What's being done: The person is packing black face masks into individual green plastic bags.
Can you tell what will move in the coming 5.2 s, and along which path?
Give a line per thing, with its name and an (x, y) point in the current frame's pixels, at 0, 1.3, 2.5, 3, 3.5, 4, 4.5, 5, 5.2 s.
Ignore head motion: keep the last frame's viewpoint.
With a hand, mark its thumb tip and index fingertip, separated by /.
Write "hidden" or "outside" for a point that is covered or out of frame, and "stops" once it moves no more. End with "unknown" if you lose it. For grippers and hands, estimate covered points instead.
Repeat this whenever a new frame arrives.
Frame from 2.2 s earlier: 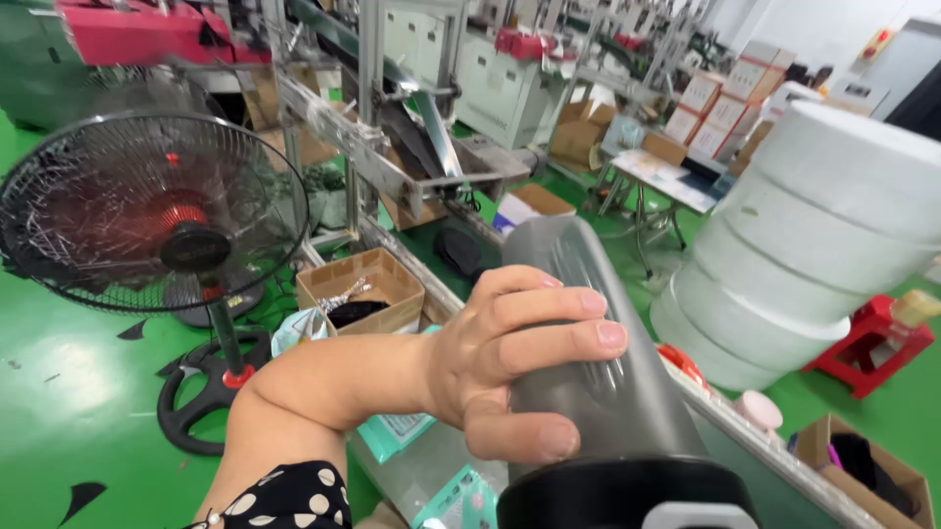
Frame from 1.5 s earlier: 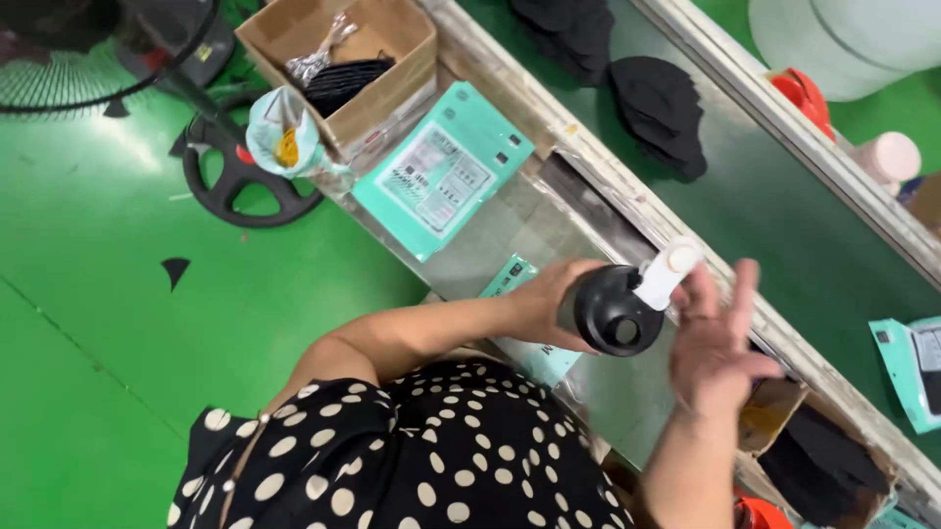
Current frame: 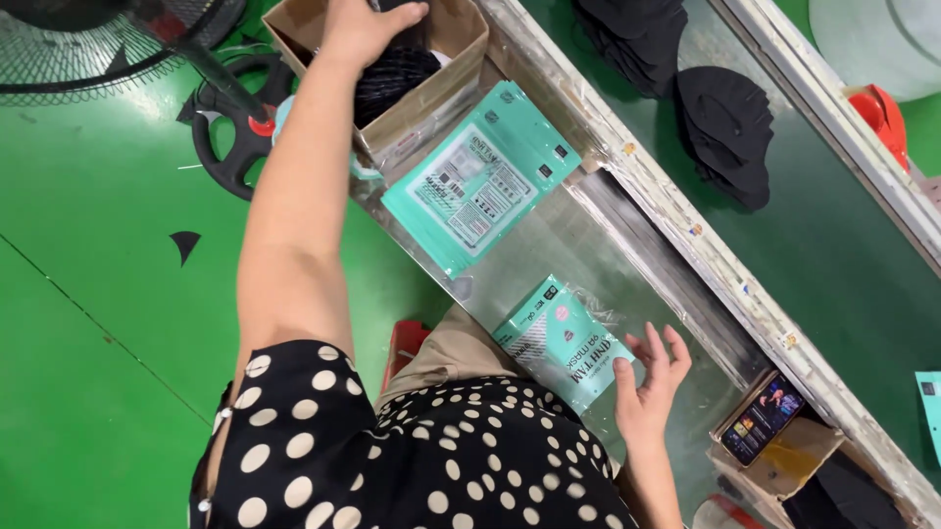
gray water bottle with black lid: (400, 12) hidden (441, 41) stops
stack of black face masks: (725, 132) (725, 132) (675, 351) (627, 370) (639, 347) (681, 347) (690, 347) (667, 362) (672, 382)
green plastic mask bag: (481, 179) (481, 179) (481, 179) (481, 179) (489, 192) (627, 284) (667, 346) (669, 357) (660, 377)
right hand: (622, 357)/(651, 326) (612, 354)/(637, 328) (619, 366)/(662, 345) (613, 362)/(638, 336) (622, 365)/(632, 345) (613, 345)/(615, 338) (603, 365)/(615, 335) (606, 361)/(623, 345) (598, 352)/(601, 342)

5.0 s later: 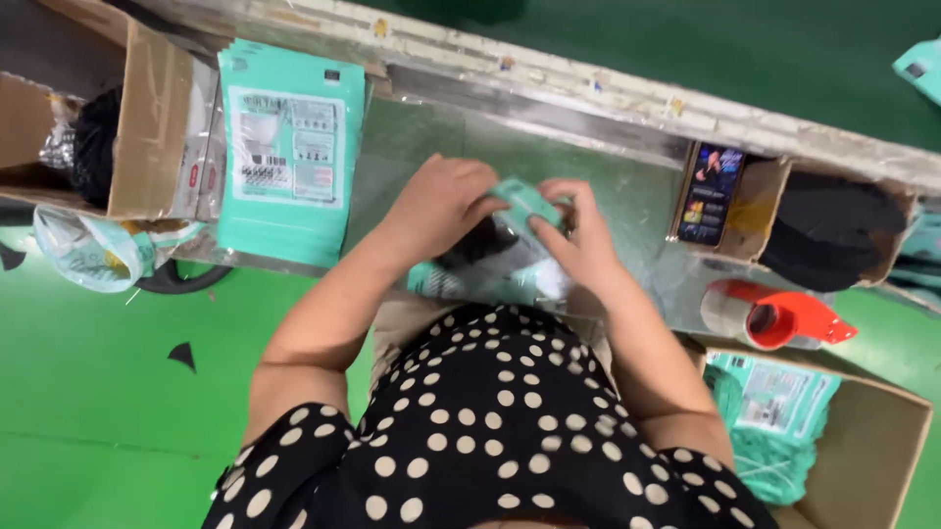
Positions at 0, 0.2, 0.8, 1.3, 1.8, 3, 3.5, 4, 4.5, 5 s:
stack of black face masks: (485, 242) (499, 260) (505, 226) (921, 158) stops
green plastic mask bag: (507, 228) (512, 253) (519, 232) (890, 189) stops
stack of black face masks: outside outside outside outside (517, 205) (574, 211) (552, 248) (506, 257) (487, 293) (810, 106)
green plastic mask bag: (291, 151) (291, 151) (291, 151) (291, 151) (291, 151) (444, 173) (483, 243) (488, 237) (500, 278) (816, 88)
left hand: (502, 208)/(492, 198) (511, 231)/(509, 220) (504, 192)/(506, 184) outside (515, 241)/(510, 157) (476, 229)/(490, 214) (500, 203)/(494, 179) (522, 206)/(524, 200) (521, 233)/(513, 227) (503, 3)/outside
right hand: (528, 240)/(535, 215) (522, 233)/(521, 222) (552, 223)/(557, 216) (639, 214)/(640, 197) (532, 242)/(568, 176) (545, 224)/(548, 213) (523, 244)/(520, 217) (521, 252)/(523, 242) (534, 234)/(533, 227) (646, 214)/(631, 198)

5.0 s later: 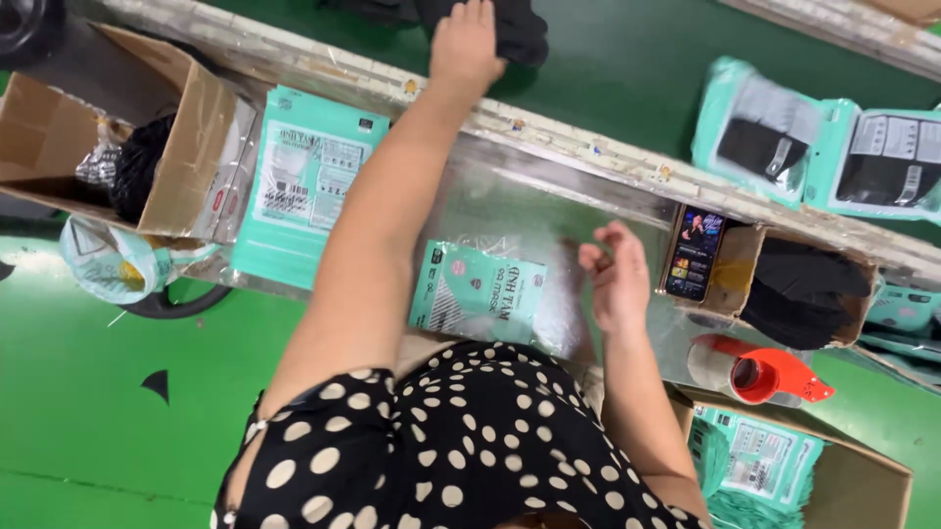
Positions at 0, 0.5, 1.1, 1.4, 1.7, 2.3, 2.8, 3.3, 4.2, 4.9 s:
stack of black face masks: (493, 29) (550, 233) (560, 253) (568, 242) (542, 242) (526, 228) (480, 252) (477, 272) (777, 92) (777, 92)
green plastic mask bag: (309, 184) (309, 184) (309, 184) (322, 168) (411, 181) (474, 264) (494, 247) (488, 268) (777, 97) (777, 97)
stack of black face masks: hidden hidden hidden hidden hidden hidden hidden hidden (535, 25) (531, 234)
left hand: (504, 47)/(497, 1) (524, 262)/(528, 171) (406, 157)/(406, 145) (353, 120)/(340, 105) (442, 200)/(453, 191) (480, 194)/(474, 193) (500, 218)/(492, 206) (507, 241)/(498, 233) (523, 48)/(530, 38) (508, 252)/(520, 197)
right hand: (629, 240)/(616, 226) (555, 250)/(580, 209) (540, 259)/(550, 232) (545, 248)/(555, 232) (529, 251)/(535, 238) (529, 247)/(529, 226) (518, 259)/(522, 244) (514, 243)/(515, 235) (599, 244)/(608, 231) (520, 262)/(548, 216)

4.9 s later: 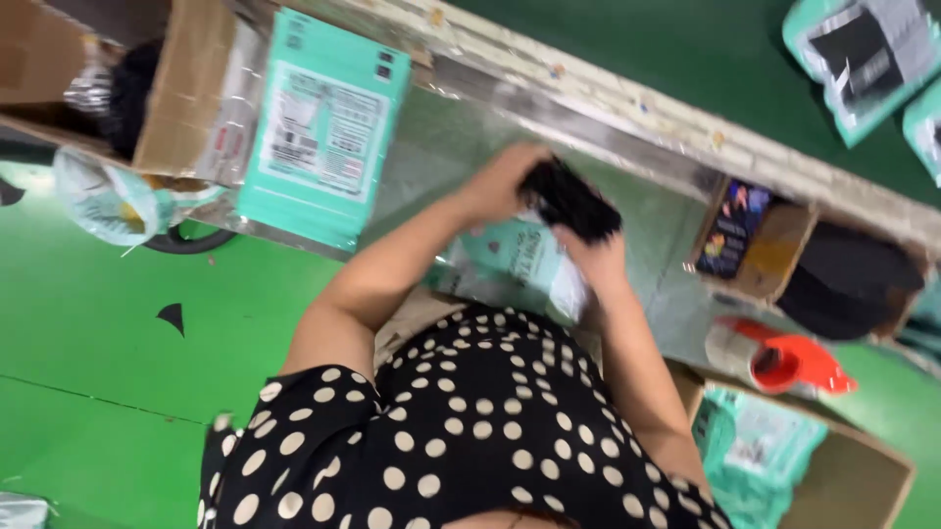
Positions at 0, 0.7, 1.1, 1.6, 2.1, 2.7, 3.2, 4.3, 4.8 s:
stack of black face masks: (570, 201) (592, 199) (617, 200) (547, 220) (526, 251) (567, 170) (931, 122) stops
green plastic mask bag: (324, 129) (387, 105) (499, 147) (513, 222) (537, 246) (578, 170) (909, 101) stops
stack of black face masks: hidden hidden hidden hidden hidden hidden hidden (555, 198) (605, 190)
green plastic mask bag: hidden hidden (347, 112) (347, 112) (347, 112) (347, 112) (347, 112) (347, 112) (389, 104)
left hand: (542, 219)/(562, 160) (429, 102)/(418, 86) (520, 213)/(535, 207) (541, 175)/(538, 173) (552, 210)/(544, 198) (519, 103)/(516, 82) unknown
right hand: (553, 230)/(590, 183) (573, 220)/(580, 198) (585, 202)/(601, 178) (547, 233)/(546, 212) (557, 219)/(566, 193) (615, 198)/(610, 199) (626, 206)/(627, 194) (541, 244)/(604, 177) (585, 218)/(593, 196)

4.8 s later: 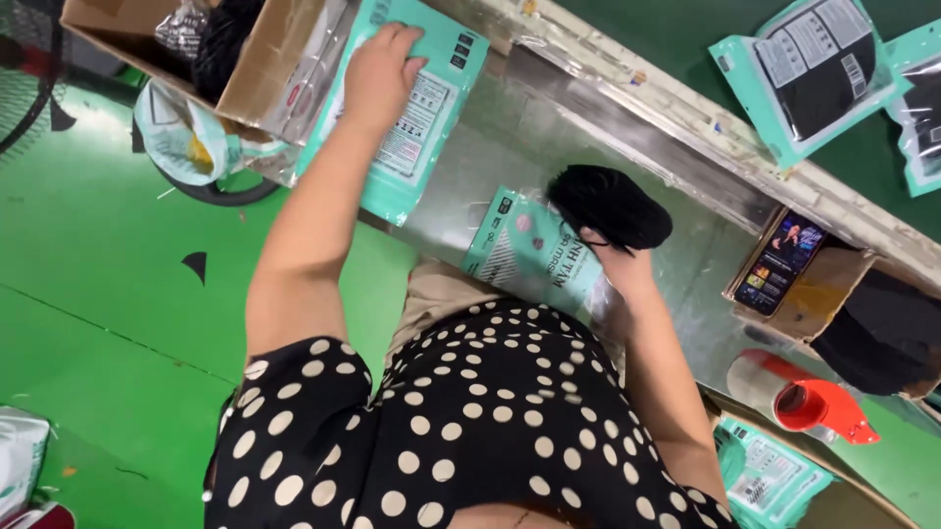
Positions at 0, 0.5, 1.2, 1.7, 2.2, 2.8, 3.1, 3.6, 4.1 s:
stack of black face masks: (610, 207) (581, 208) (558, 212) (571, 205) (553, 245) (533, 214) (524, 248) (531, 213) (812, 89)
green plastic mask bag: (409, 106) (483, 133) (518, 252) (524, 231) (537, 234) (553, 208) (543, 246) (550, 217) (795, 72)
left hand: (424, 65)/(421, 50) (496, 171)/(511, 160) (521, 149)/(514, 148) (527, 168)/(523, 164) (568, 206)/(565, 201) (546, 169)/(542, 163) (556, 221)/(558, 209) (543, 179)/(540, 161) outside
right hand: (589, 233)/(598, 213) (558, 239)/(573, 193) (568, 234)/(563, 218) (586, 227)/(582, 211) (558, 244)/(555, 226) (570, 231)/(580, 210) (561, 217)/(563, 207) (590, 217)/(592, 215) (586, 216)/(594, 204)

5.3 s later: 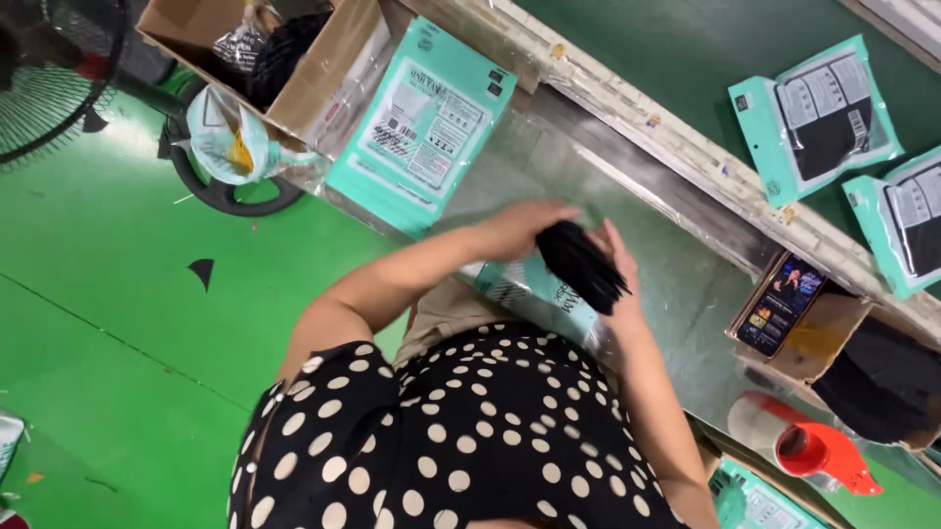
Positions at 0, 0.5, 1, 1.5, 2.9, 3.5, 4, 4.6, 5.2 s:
green plastic mask bag: (816, 121) (816, 121) (816, 121) (816, 121) (816, 121) (816, 121) (816, 121) outside outside
stack of black face masks: (582, 264) (634, 246) (664, 239) (610, 243) (560, 268) (563, 254) outside outside outside
green plastic mask bag: (423, 128) (423, 121) (582, 186) (639, 207) (640, 305) (625, 284) outside outside outside
left hand: (540, 231)/(575, 208) (467, 89)/(459, 76) (530, 221)/(553, 215) (556, 263)/(582, 267) (602, 245)/(610, 237) (608, 229)/(609, 232) (614, 269)/(634, 231) (599, 261)/(612, 233) (613, 266)/(625, 238)
right hand: (607, 251)/(602, 224) (603, 261)/(619, 241) (633, 248)/(650, 231) (582, 267)/(589, 247) (588, 251)/(593, 245) (600, 263)/(615, 265) (809, 182)/(871, 126) outside (914, 391)/(917, 390)

